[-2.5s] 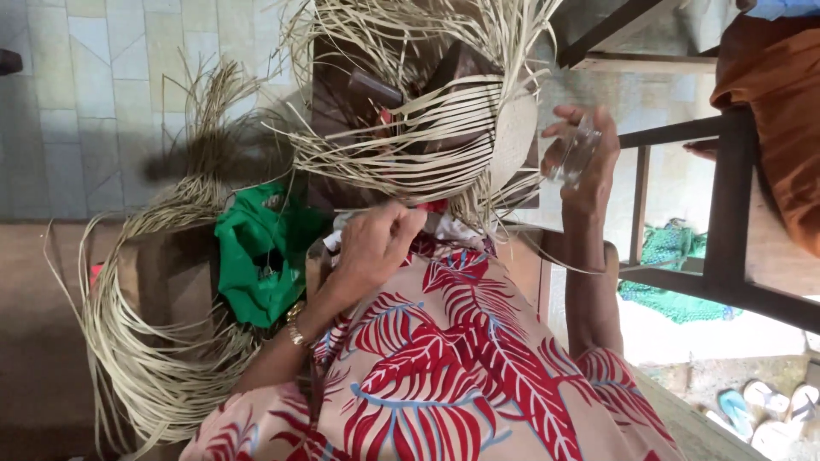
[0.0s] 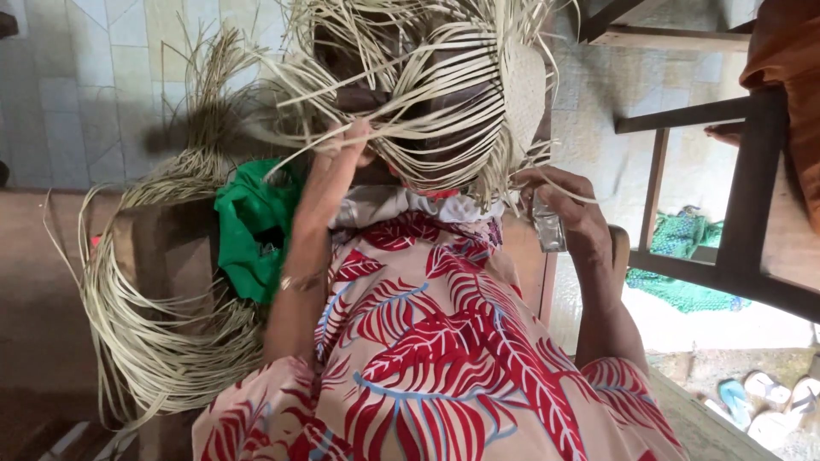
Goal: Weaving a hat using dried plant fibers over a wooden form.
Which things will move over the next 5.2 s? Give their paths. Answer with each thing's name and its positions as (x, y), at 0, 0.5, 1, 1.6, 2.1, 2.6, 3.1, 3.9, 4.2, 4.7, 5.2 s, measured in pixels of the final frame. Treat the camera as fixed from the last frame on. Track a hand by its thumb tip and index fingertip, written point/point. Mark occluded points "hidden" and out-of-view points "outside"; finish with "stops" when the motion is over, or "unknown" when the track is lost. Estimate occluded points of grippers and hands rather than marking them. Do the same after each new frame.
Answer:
small clear glass bottle: (548, 223) (534, 232) (512, 232) (504, 237) (511, 239) (513, 251) (489, 246) (492, 251) (498, 252) (532, 271) (520, 271)
partly woven straw hat on wooden form: (471, 105) (457, 107) (460, 111) (473, 106) (472, 101) (474, 104) (480, 107) (481, 116) stops
left hand: (369, 134)/(348, 137) (393, 111)/(405, 92) (375, 126)/(387, 87) (387, 109)/(395, 116) (402, 117)/(393, 112) (372, 110)/(388, 90) (376, 117)/(389, 111) (494, 189)/(531, 177) (497, 180)/(526, 165) (500, 182)/(528, 162) (507, 186)/(528, 162)
right hand: (538, 185)/(514, 176) (532, 195)/(519, 183) (507, 195)/(520, 169) (513, 212)/(496, 177) (491, 211)/(495, 186) (490, 234)/(485, 194) (468, 221)/(466, 226) (478, 227)/(479, 194) (470, 227)/(466, 216) (493, 249)/(487, 244) (500, 248)/(501, 250)

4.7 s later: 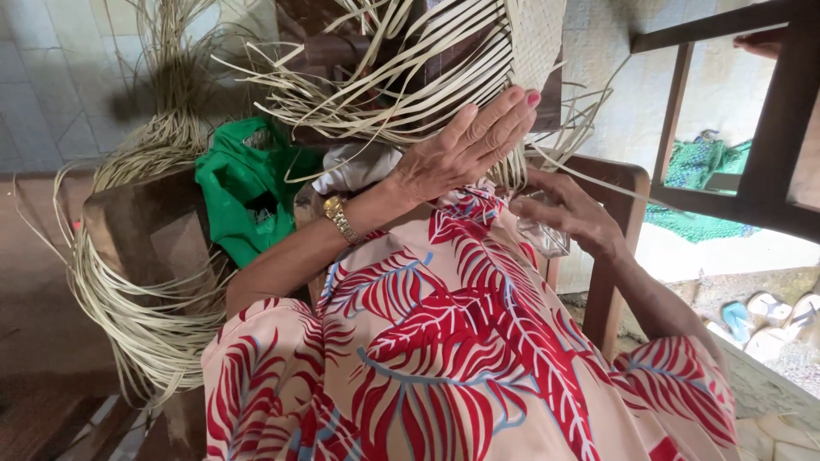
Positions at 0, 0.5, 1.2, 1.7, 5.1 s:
small clear glass bottle: (543, 230) (529, 228) (543, 222) (569, 239) (546, 115)
partly woven straw hat on wooden form: (484, 54) (485, 59) (484, 65) (485, 62) (474, 40)
left hand: (505, 137)/(538, 110) (513, 140)/(539, 110) (524, 126)/(538, 111) (529, 116)/(538, 106) (358, 66)/(364, 62)
right hand: (498, 210)/(491, 203) (506, 205)/(508, 206) (513, 203)/(515, 156) (547, 217)/(551, 220) (547, 53)/(508, 21)

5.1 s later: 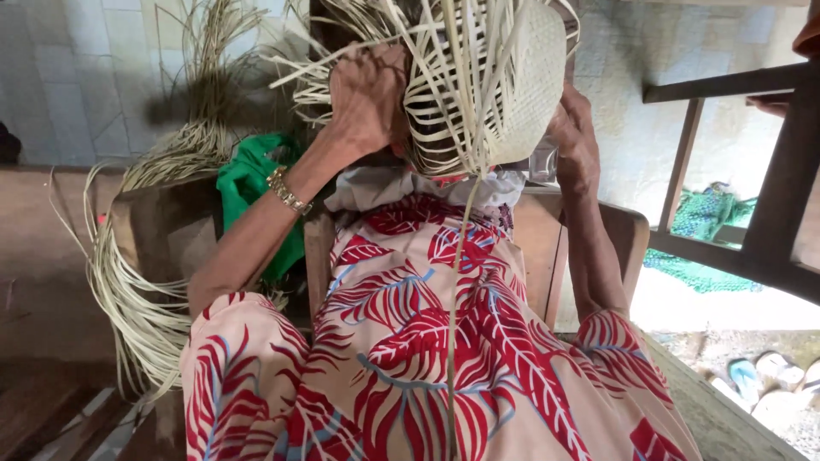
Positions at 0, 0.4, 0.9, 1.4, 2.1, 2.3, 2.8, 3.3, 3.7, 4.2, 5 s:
small clear glass bottle: (545, 159) (557, 178) (553, 169) (612, 160) (581, 121) (580, 120) (548, 115) (522, 142) (517, 150) (523, 146) (511, 141)
partly woven straw hat on wooden form: (484, 87) (497, 97) (496, 81) (502, 66) (502, 66) (502, 66) (491, 73) (488, 65) (488, 65) (492, 64) (462, 77)
left hand: (378, 99)/(384, 97) (399, 110)/(389, 107) (401, 88)/(404, 72) (498, 156)/(462, 17) (522, 129)/(480, 65) (501, 141)/(471, 95) (443, 174)/(414, 142) (481, 169)/(448, 162) (482, 146)/(463, 148) (469, 133)/(463, 145) (340, 158)/(333, 159)
right hand: (547, 105)/(516, 74) (558, 136)/(547, 140) (531, 146)/(535, 104) (649, 163)/(624, 138) (566, 187)/(581, 145) (562, 164)/(583, 105) (584, 43)/(540, 76) (498, 112)/(496, 121) (496, 122)/(494, 125) (495, 120)/(493, 124) (491, 106)/(482, 99)

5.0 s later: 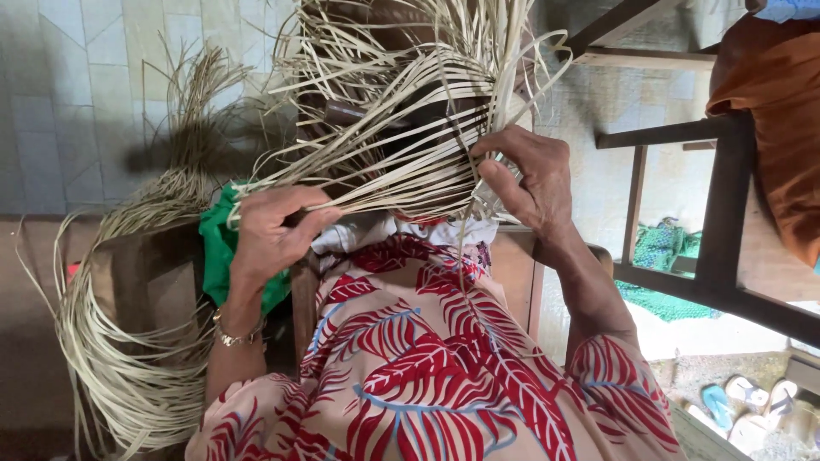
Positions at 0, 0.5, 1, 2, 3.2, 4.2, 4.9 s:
small clear glass bottle: (495, 190) (499, 186) (489, 174) (525, 185) (545, 22) (572, 122) (572, 140)
partly woven straw hat on wooden form: (448, 134) (455, 132) (446, 137) (463, 140) (475, 88) (485, 127) (482, 138)
left hand: (341, 204)/(336, 205) (203, 235)/(219, 232) (249, 209)/(244, 173) (465, 163)/(459, 168) (478, 122)/(458, 148) (494, 147)/(497, 149) (530, 124)/(503, 54)
right hand: (477, 160)/(468, 153) (498, 154)/(476, 137) (482, 154)/(473, 143) (569, 153)/(512, 147) outside (636, 87)/(589, 84) (638, 114)/(584, 108)

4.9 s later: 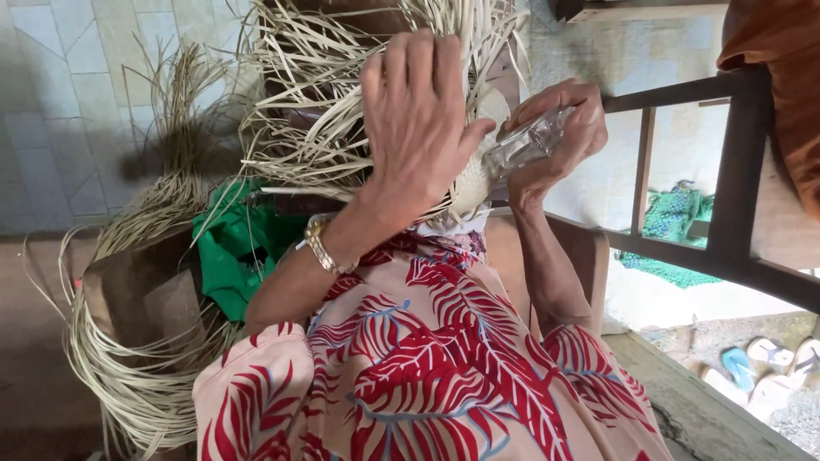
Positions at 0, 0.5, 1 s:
small clear glass bottle: (525, 143) (529, 149) (515, 77)
left hand: (494, 117)/(448, 47) (476, 87)/(466, 86) (452, 77)/(466, 80)
right hand: (592, 112)/(538, 105) (587, 126)/(547, 124) (558, 29)/(524, 32)

